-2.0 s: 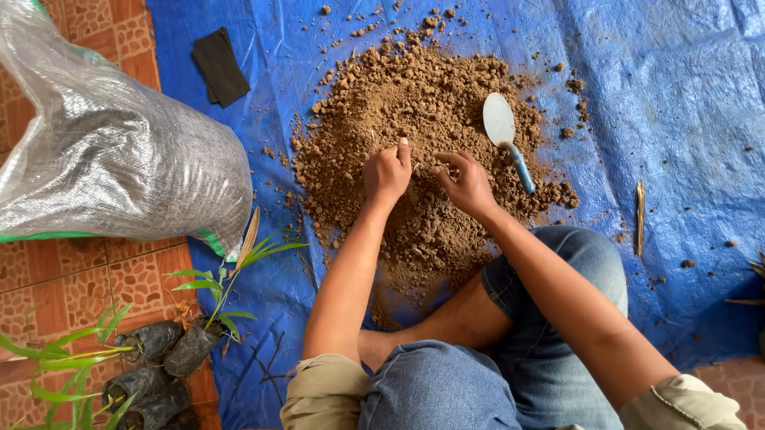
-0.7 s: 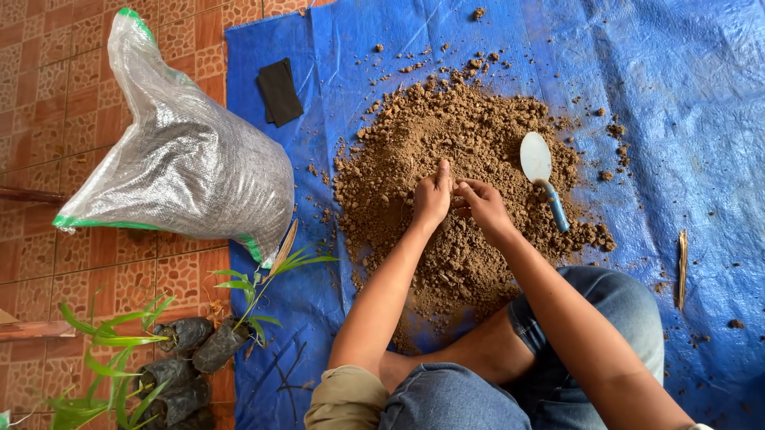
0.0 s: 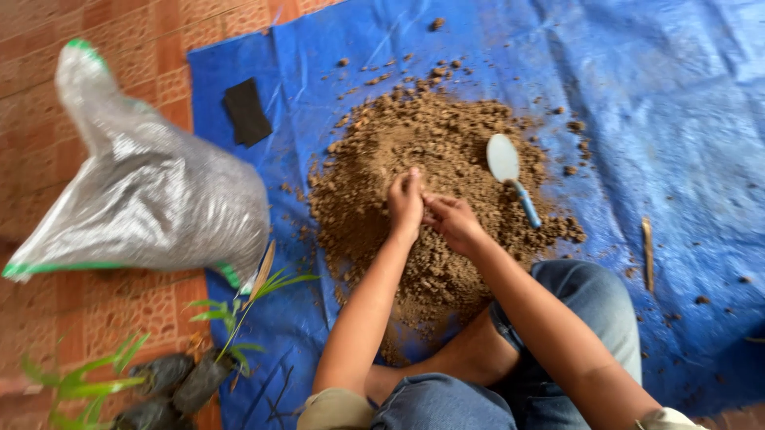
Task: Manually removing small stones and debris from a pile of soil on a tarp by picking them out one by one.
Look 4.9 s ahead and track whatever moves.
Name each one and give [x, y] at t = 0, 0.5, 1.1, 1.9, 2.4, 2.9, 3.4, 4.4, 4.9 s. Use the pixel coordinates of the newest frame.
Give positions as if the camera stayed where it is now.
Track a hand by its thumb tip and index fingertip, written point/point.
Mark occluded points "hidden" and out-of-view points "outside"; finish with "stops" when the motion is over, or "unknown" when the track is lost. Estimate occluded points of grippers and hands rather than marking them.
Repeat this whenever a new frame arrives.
left hand: [416, 172]/[422, 180] [392, 170]/[408, 195] [403, 189]/[412, 185] [416, 192]/[416, 187] [419, 188]/[414, 190] [416, 187]/[413, 198] [406, 205]/[403, 189] [411, 192]/[409, 196] [413, 205]/[413, 192]

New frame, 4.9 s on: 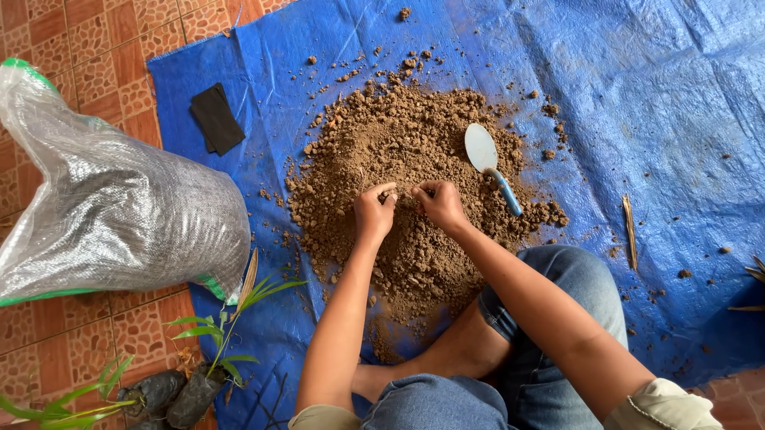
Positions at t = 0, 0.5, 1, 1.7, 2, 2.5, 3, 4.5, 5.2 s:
left hand: [394, 197]/[394, 184] [343, 201]/[339, 192] [345, 216]/[330, 195] [342, 207]/[342, 200] [342, 205]/[341, 196] [332, 206]/[332, 200] [333, 209]/[329, 200] [337, 202]/[336, 202] [338, 207]/[337, 205]
right hand: [416, 193]/[414, 194] [427, 186]/[423, 181] [432, 181]/[428, 177] [429, 177]/[424, 171] [421, 187]/[413, 176] [426, 183]/[420, 174] [422, 180]/[418, 171] [418, 189]/[415, 180] [424, 191]/[420, 182]

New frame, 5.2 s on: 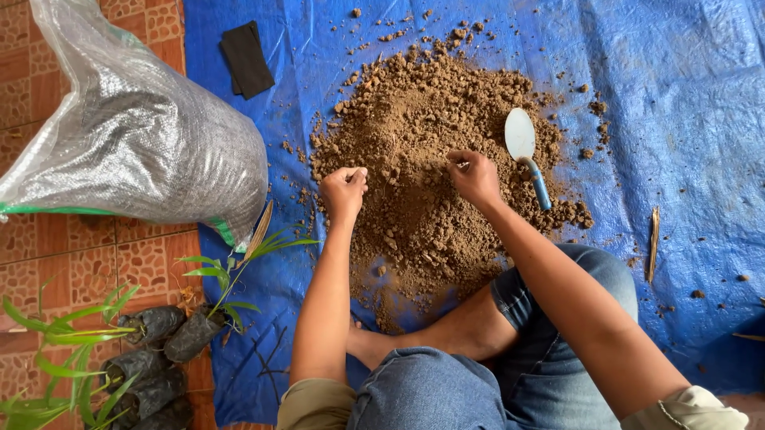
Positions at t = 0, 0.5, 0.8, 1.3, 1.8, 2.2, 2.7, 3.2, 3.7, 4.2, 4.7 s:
left hand: [360, 172]/[359, 170] [327, 194]/[312, 180] [343, 212]/[334, 195] [320, 179]/[304, 166] [333, 145]/[326, 148] [332, 157]/[329, 153] [318, 173]/[321, 180] [330, 176]/[331, 206] [358, 186]/[362, 185] [374, 167]/[383, 183] [394, 158]/[399, 142]
right hand: [449, 169]/[446, 159] [455, 167]/[452, 158] [448, 170]/[450, 157] [447, 179]/[449, 163] [449, 183]/[450, 166] [449, 183]/[449, 166] [453, 180]/[454, 167] [454, 184]/[455, 171] [452, 181]/[450, 168] [444, 181]/[443, 169] [426, 169]/[427, 158]

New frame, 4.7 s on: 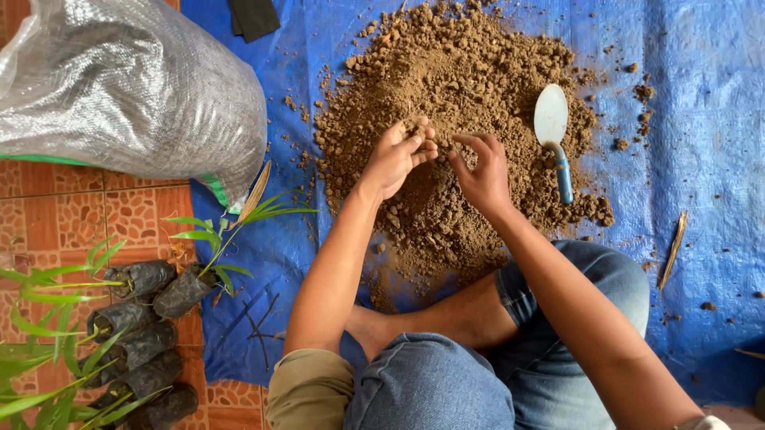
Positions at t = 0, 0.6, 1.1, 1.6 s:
left hand: [421, 136]/[428, 118] [437, 129]/[444, 121] [431, 129]/[438, 128] [414, 116]/[438, 141]
right hand: [452, 151]/[454, 139] [441, 134]/[443, 122] [433, 140]/[433, 125] [435, 134]/[433, 125]

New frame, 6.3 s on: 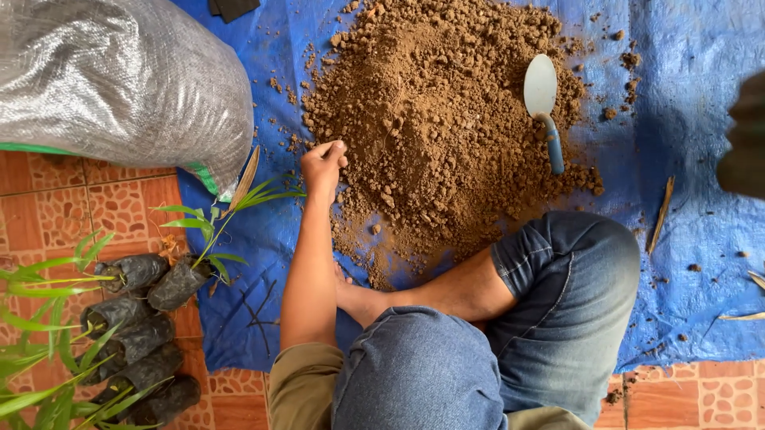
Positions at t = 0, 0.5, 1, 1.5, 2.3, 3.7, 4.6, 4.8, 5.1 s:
left hand: [339, 145]/[340, 143] [390, 105]/[393, 109] [393, 118]/[397, 111] [392, 127]/[400, 85] [375, 136]/[374, 118] [377, 125]/[377, 110] [405, 120]/[407, 108] [404, 117]/[415, 100] [408, 111]/[409, 100]

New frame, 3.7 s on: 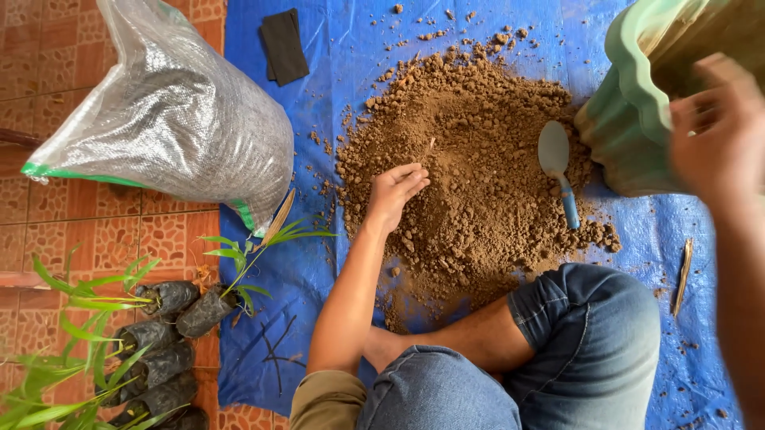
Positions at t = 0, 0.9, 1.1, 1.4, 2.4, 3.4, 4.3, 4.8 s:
small clump of soil: hidden hidden hidden hidden [397, 233] [440, 197] [439, 187] [433, 184]
left hand: [420, 175]/[420, 162] [446, 171]/[448, 161] [446, 168]/[456, 154] [449, 163]/[450, 154] [407, 237]/[405, 224] [436, 190]/[436, 181] [438, 175]/[446, 160] [430, 173]/[435, 169]
right hand: [675, 104]/[700, 66] [455, 174]/[446, 177] [459, 166]/[447, 171] [461, 166]/[453, 168] [475, 192]/[471, 184] [452, 195]/[446, 189] [446, 172]/[438, 173] [458, 175]/[452, 177]

